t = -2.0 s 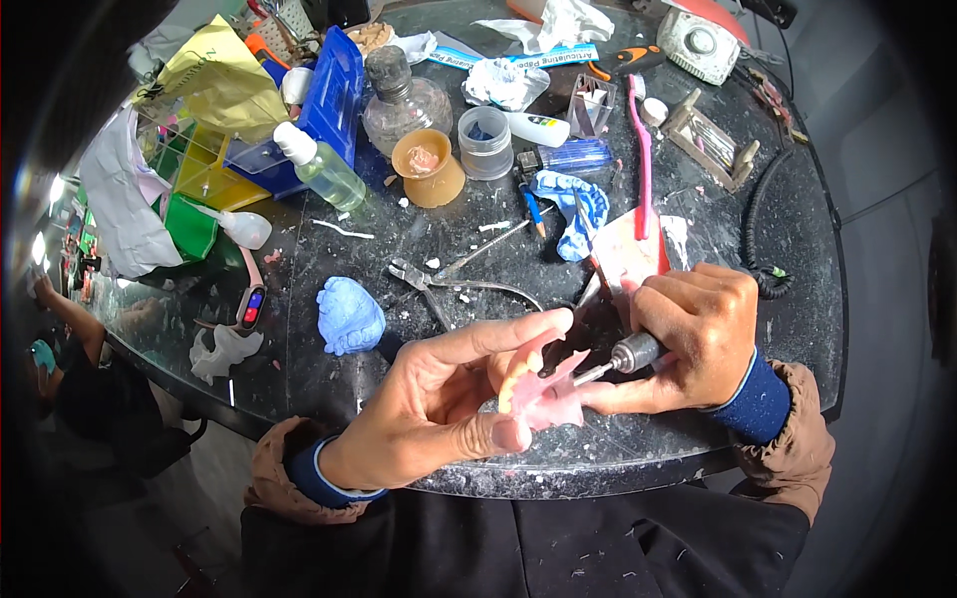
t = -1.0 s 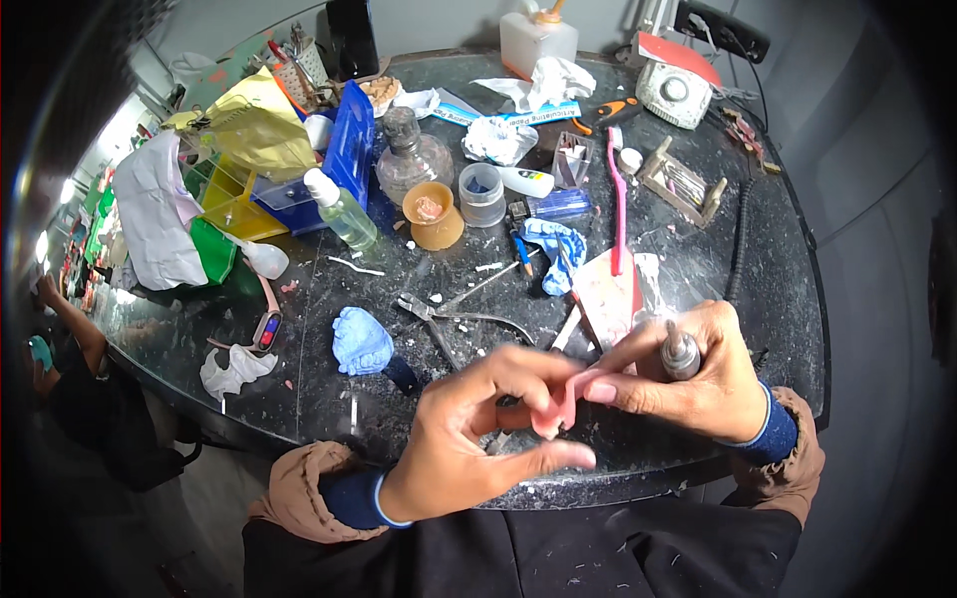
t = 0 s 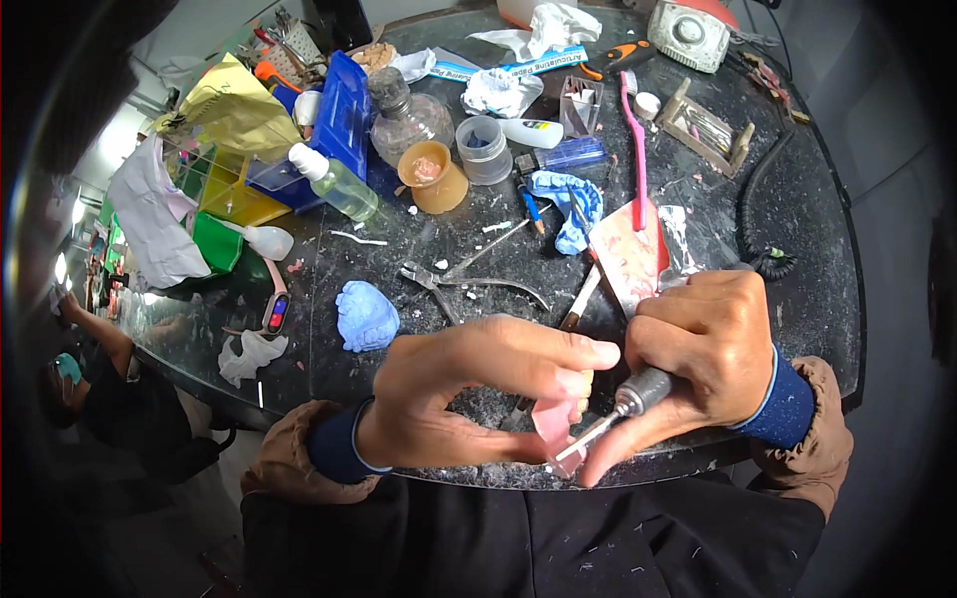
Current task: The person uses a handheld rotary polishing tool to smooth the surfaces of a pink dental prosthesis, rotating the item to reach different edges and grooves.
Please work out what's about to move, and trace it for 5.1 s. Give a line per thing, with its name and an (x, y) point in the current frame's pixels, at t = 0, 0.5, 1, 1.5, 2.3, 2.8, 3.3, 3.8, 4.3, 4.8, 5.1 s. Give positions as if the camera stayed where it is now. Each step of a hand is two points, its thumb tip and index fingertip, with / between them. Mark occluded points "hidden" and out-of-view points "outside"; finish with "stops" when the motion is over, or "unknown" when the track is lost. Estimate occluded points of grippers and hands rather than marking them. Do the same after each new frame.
pink dental prosthesis: (555, 422) (551, 430) (550, 434) (550, 439) (539, 441) (548, 431) (549, 431) (536, 405) (541, 417) stops
handheld rotary polishing tool: (649, 387) (635, 375) (633, 377) (640, 374) (636, 375) (633, 369) (630, 373) (681, 381) (633, 388) stops
left hand: (562, 455)/(561, 388) (568, 449)/(565, 407) (569, 444)/(568, 407) (552, 448)/(550, 434) (545, 453)/(534, 436) (555, 439)/(547, 415) (564, 435)/(557, 408) (566, 433)/(539, 390) (562, 432)/(534, 398) (558, 429)/(538, 397) (559, 432)/(544, 399)
right hand: (598, 470)/(660, 362) (585, 455)/(658, 357) (586, 449)/(665, 356) (584, 449)/(669, 355) (580, 454)/(666, 358) (579, 447)/(662, 344) (577, 443)/(668, 352) (605, 424)/(693, 347) (578, 448)/(655, 358) (575, 438)/(657, 355) (577, 433)/(657, 352)

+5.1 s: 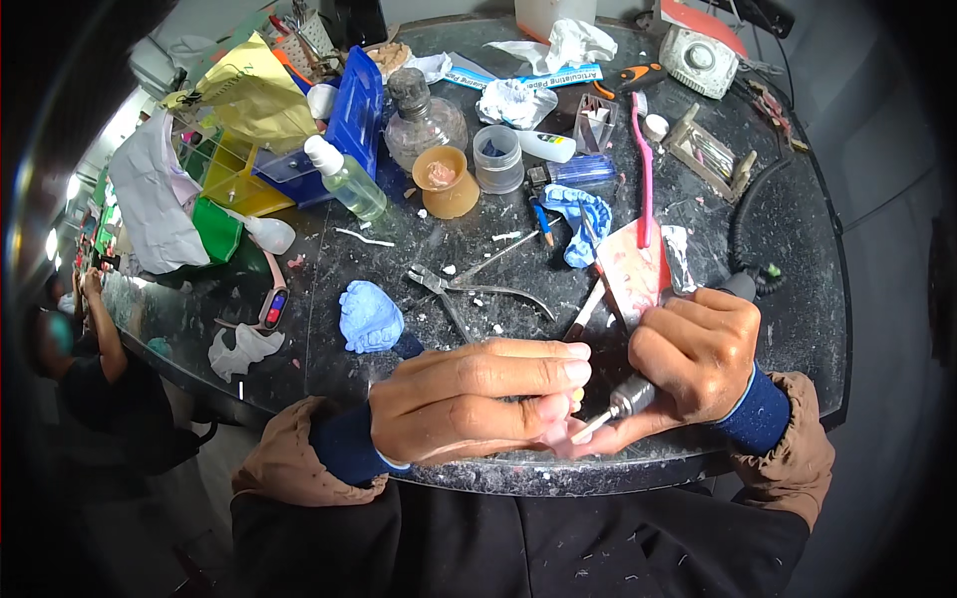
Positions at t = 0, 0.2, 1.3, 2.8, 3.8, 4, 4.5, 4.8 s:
pink dental prosthesis: (559, 423) (563, 427) (561, 428) (547, 341) (586, 371) (585, 360) (601, 375) (586, 381)
handheld rotary polishing tool: (637, 393) (639, 392) (634, 398) (672, 361) (655, 453) (654, 454) (661, 468) (652, 469)
left hand: (570, 440)/(562, 408) (571, 437)/(565, 407) (569, 438)/(568, 408) (502, 425)/(543, 302) (552, 428)/(562, 410) (549, 426)/(544, 407) (566, 440)/(561, 419) (565, 448)/(566, 429)
right hand: (580, 442)/(661, 366) (581, 443)/(665, 366) (583, 440)/(660, 360) (595, 399)/(673, 334) (630, 403)/(612, 369) (636, 403)/(611, 370) (634, 407)/(617, 386) (612, 420)/(613, 389)

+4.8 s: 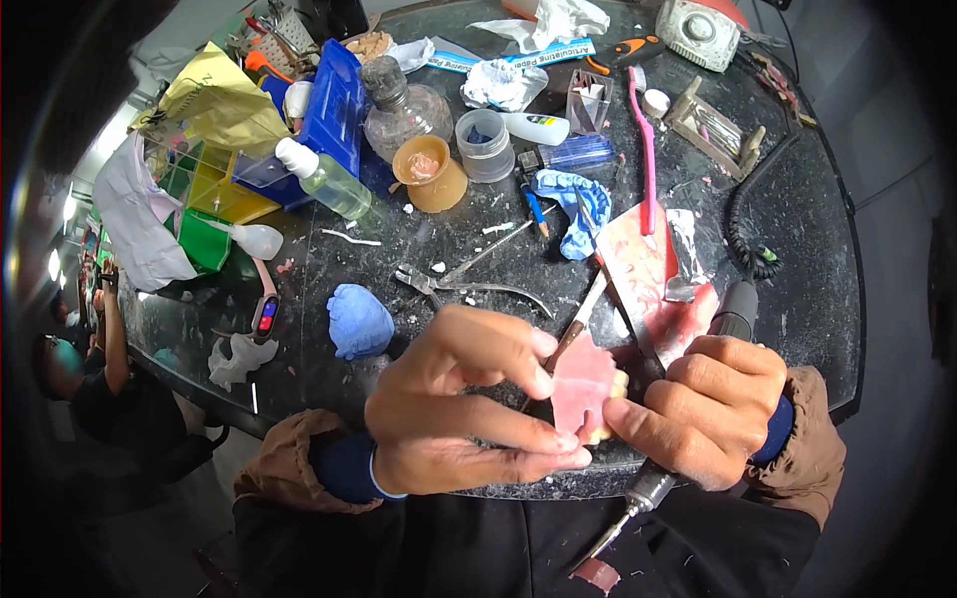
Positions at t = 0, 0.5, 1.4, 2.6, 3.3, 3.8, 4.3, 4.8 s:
pink dental prosthesis: (585, 386) (583, 390) (575, 430) (575, 402) (576, 413) (551, 441) (543, 443) (542, 446)
handheld rotary polishing tool: (655, 480) (654, 421) (658, 419) (653, 477) (635, 487) (658, 370) stops
left hand: (564, 457)/(562, 441) (569, 462)/(579, 450) (554, 417)/(539, 467) (561, 464)/(525, 469) (539, 410)/(540, 389) (540, 397)/(561, 381) (539, 403)/(552, 390) (535, 407)/(556, 393)
right hand: (614, 425)/(613, 397) (638, 404)/(662, 368) (598, 434)/(663, 371) (623, 408)/(583, 407) (609, 405)/(576, 410) (594, 424)/(693, 345) (580, 422)/(684, 349) (584, 427)/(686, 349)

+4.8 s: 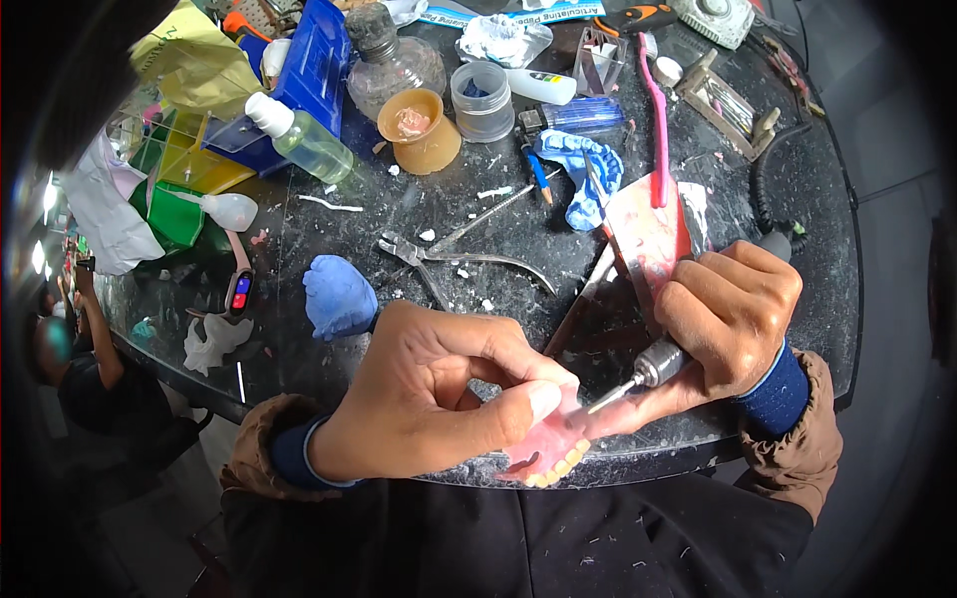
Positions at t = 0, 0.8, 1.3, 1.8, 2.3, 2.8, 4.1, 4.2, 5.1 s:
pink dental prosthesis: (547, 444) (545, 446) (543, 443) (544, 443) (553, 436) (554, 420) (555, 407) stops
handheld rotary polishing tool: (664, 359) (660, 362) (658, 376) (649, 386) (639, 389) (638, 389) (641, 382) stops
left hand: (539, 400)/(562, 383) (536, 403)/(561, 391) (537, 402)/(558, 392) (538, 404)/(559, 394) (542, 400)/(564, 382) (533, 400)/(562, 369) (523, 395)/(560, 359) stops
right hand: (589, 418)/(702, 337) (588, 421)/(698, 335) (590, 420)/(693, 341) (588, 425)/(685, 351) (582, 429)/(670, 350) (574, 434)/(666, 355) (577, 433)/(676, 341) (582, 438)/(675, 343) (584, 416)/(687, 335)

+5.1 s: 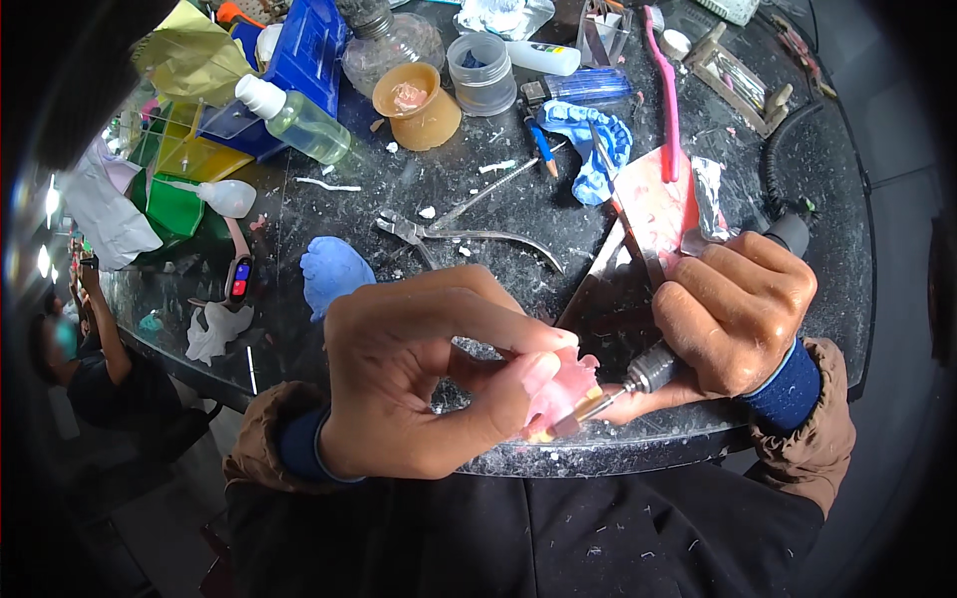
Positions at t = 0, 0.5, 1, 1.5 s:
handheld rotary polishing tool: (655, 366) (711, 321) (651, 351) (658, 340)
left hand: (530, 376)/(564, 337) (521, 358)/(544, 321) stops
right hand: (592, 402)/(701, 316) (617, 400)/(746, 300) (578, 390)/(693, 323) (583, 381)/(706, 315)

